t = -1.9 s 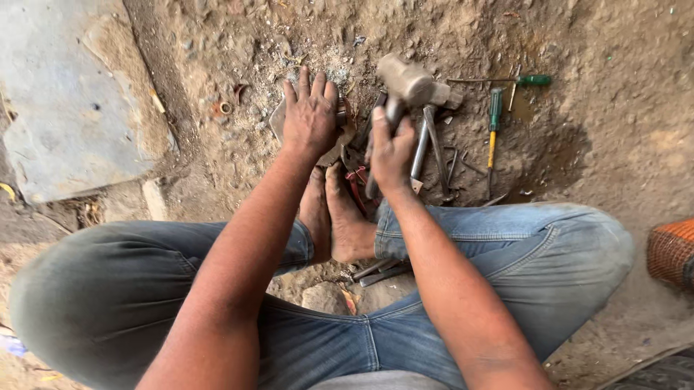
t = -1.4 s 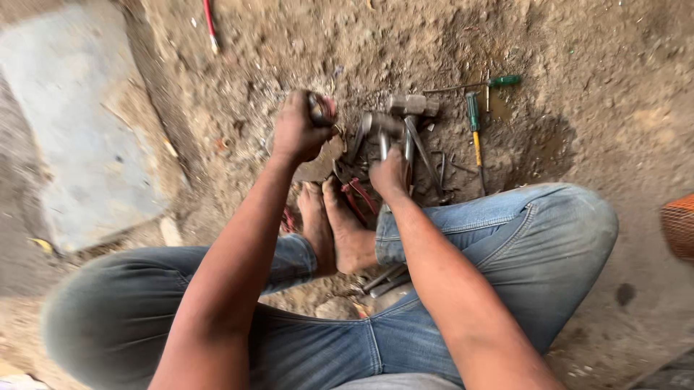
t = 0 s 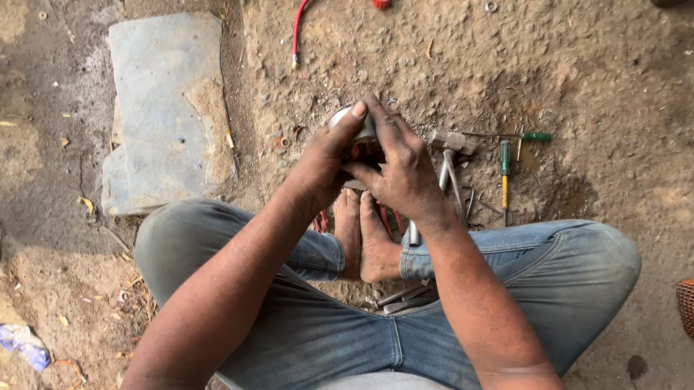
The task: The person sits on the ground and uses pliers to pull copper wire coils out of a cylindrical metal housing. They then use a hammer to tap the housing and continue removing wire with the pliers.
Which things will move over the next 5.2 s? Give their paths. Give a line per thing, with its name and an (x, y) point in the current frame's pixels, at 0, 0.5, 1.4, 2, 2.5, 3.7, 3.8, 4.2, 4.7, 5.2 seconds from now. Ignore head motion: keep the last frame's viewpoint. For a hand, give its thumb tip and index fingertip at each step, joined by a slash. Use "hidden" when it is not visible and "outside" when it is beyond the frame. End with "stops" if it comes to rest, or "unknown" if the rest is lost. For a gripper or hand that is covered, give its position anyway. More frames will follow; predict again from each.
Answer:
cylindrical metal housing with copper coils: (355, 132) (360, 131) (389, 126) (368, 153) (368, 154) (366, 152) (366, 151) (380, 107) (356, 133) (375, 167)
small steel-handled hammer: (414, 225) (414, 225) (414, 225) (413, 205) (400, 172) (408, 173) (410, 176) (406, 210) (417, 210) (417, 210)
left hand: (354, 108)/(377, 122) (364, 108)/(378, 126) (377, 147)/(367, 94) (373, 164)/(369, 134) (375, 163)/(368, 135) (376, 159)/(368, 131) (378, 164)/(367, 134) (387, 88)/(390, 109) (336, 104)/(379, 139) (382, 145)/(390, 156)
right hand: (343, 167)/(367, 93) (345, 164)/(374, 91) (395, 127)/(388, 120) (402, 196)/(416, 197) (389, 164)/(393, 173) (395, 170)/(397, 176) (395, 181)/(404, 180) (376, 193)/(391, 192) (401, 173)/(414, 147) (353, 195)/(385, 135)

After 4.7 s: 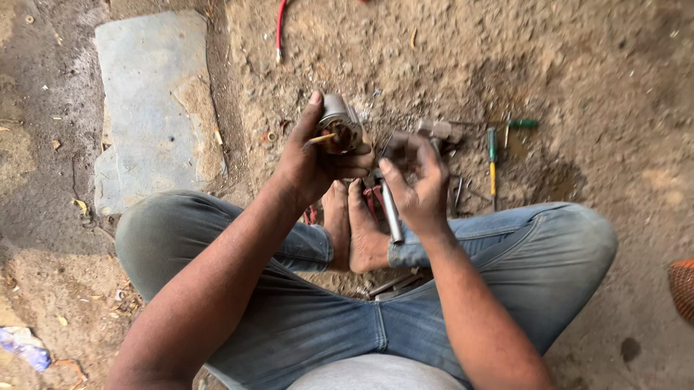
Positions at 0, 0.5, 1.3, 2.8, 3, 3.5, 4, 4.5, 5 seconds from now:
cylindrical metal housing with copper coils: (336, 124) (358, 157) (341, 140) (373, 157) (374, 158) (392, 130) (379, 132) (353, 108) (339, 100)
left hand: (314, 95)/(360, 129) (363, 135)/(373, 147) (347, 119)/(338, 124) (380, 178)/(386, 104) (382, 181)/(387, 105) (387, 151)/(384, 139) (349, 114)/(383, 135) (326, 87)/(355, 88) (310, 71)/(351, 84)
right hand: (382, 162)/(395, 136) (337, 186)/(366, 124) (351, 170)/(364, 159) (387, 153)/(371, 140) (387, 156)/(372, 144) (431, 136)/(396, 122) (398, 148)/(394, 117) (364, 188)/(379, 186) (359, 186)/(373, 179)

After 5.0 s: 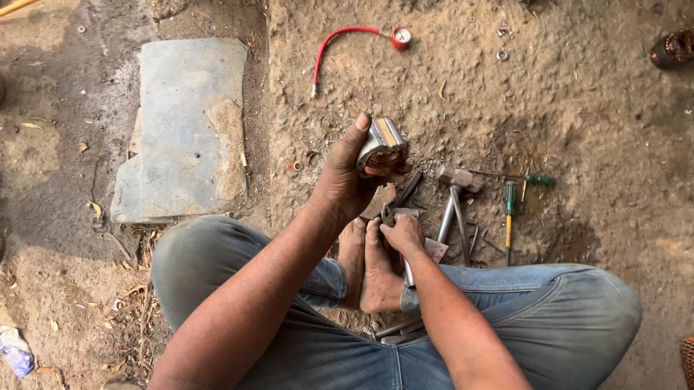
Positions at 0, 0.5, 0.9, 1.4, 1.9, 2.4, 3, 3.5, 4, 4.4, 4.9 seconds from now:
cylindrical metal housing with copper coils: (381, 147) (362, 130) (352, 130) (346, 125) (339, 124) (337, 124) (344, 121) (354, 132) (353, 133) (366, 142) (362, 142)
red-handled pliers: (390, 225) (450, 178) (454, 205) (517, 231) (441, 234) (444, 189) (416, 202) (405, 195) (443, 186) (401, 284) (386, 196)
left hand: (359, 119)/(392, 133) (336, 97)/(370, 109) (328, 101)/(358, 103) (321, 99)/(347, 88) (307, 94)/(343, 93) (297, 94)/(336, 100) (298, 99)/(353, 108) (329, 98)/(355, 119) (321, 110)/(355, 122) (344, 105)/(366, 133) (342, 107)/(360, 134)
right hand: (377, 223)/(390, 217) (429, 195)/(426, 195) (438, 220)/(453, 210) (445, 227)/(462, 217) (415, 207)/(426, 206) (406, 217)/(416, 206) (399, 224)/(419, 214) (404, 210)/(420, 200) (402, 213)/(412, 211) (381, 244)/(395, 232) (385, 220)/(394, 213)

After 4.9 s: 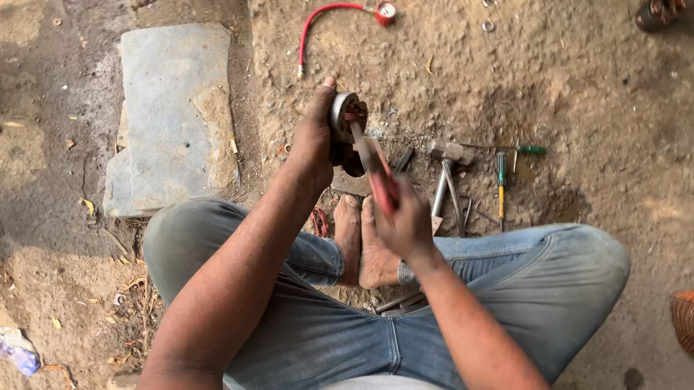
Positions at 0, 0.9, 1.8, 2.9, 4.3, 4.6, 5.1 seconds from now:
cylindrical metal housing with copper coils: (348, 117) (335, 107) (344, 114) (329, 146) (332, 132) (331, 134) (323, 123)
red-handled pliers: (375, 171) (357, 193) (361, 184) (374, 185) (377, 173) (367, 184) (420, 180)
left hand: (325, 81)/(345, 110) (307, 78)/(342, 76) (329, 92)/(345, 77) (335, 101)/(346, 111) (320, 92)/(344, 104) (315, 90)/(341, 102) (297, 87)/(325, 92)
right hand: (374, 194)/(384, 187) (353, 242)/(344, 198) (349, 237)/(340, 196) (387, 205)/(400, 174) (390, 184)/(396, 172) (384, 192)/(392, 177) (396, 186)/(403, 180)

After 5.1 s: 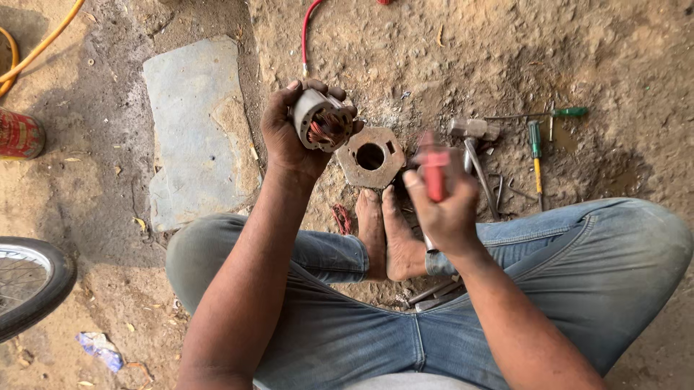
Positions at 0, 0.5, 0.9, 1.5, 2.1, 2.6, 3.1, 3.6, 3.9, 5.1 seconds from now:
cylindrical metal housing with copper coils: (322, 120) (313, 118) (318, 128) (346, 125) (332, 119) (353, 121) (361, 120) (409, 154) (413, 160) (340, 122)
red-handled pliers: (433, 165) (391, 177) (350, 210) (368, 197) (354, 185) (385, 190) (398, 182) (455, 136) (469, 138) (477, 163)
left hand: (290, 88)/(319, 88) (281, 82)/(310, 82) (296, 87)/(328, 93) (353, 107)/(359, 92) (337, 95)/(332, 80) (381, 145)/(350, 58) (394, 143)/(352, 48) (409, 182)/(437, 105) (416, 195)/(417, 119) (307, 96)/(352, 108)
right hand: (407, 174)/(414, 167) (390, 220)/(380, 193) (378, 260)/(360, 217) (377, 242)/(360, 218) (369, 228)/(360, 210) (392, 219)/(383, 202) (406, 217)/(402, 197) (422, 174)/(432, 139) (425, 181)/(424, 158) (428, 178)/(447, 165)

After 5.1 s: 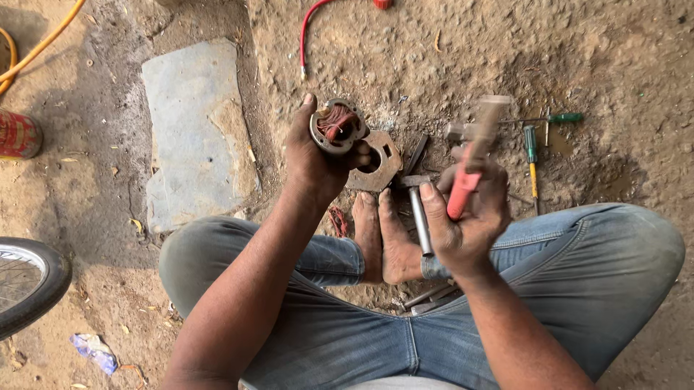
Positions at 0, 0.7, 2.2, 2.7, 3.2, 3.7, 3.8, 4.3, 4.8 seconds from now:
cylindrical metal housing with copper coils: (337, 126) (334, 126) (326, 118) (332, 125) (329, 124) (375, 142) (382, 138) (392, 163) (406, 167)
red-handled pliers: (472, 168) (385, 159) (382, 168) (404, 170) (389, 154) (405, 144) (431, 138) (451, 141) (467, 130)
left hand: (305, 100)/(350, 112) (307, 101)/(337, 106) (297, 90)/(325, 82) (302, 102)/(328, 98) (302, 101)/(322, 101) (352, 120)/(374, 122) (386, 141)/(384, 123) (411, 202)/(399, 132) (419, 198)/(410, 130)
right hand: (424, 182)/(442, 169) (399, 178)/(409, 159) (387, 203)/(390, 161) (403, 167)/(414, 158) (398, 166)/(411, 146) (393, 180)/(404, 152) (405, 173)/(412, 144) (421, 189)/(432, 144) (436, 176)/(456, 130)

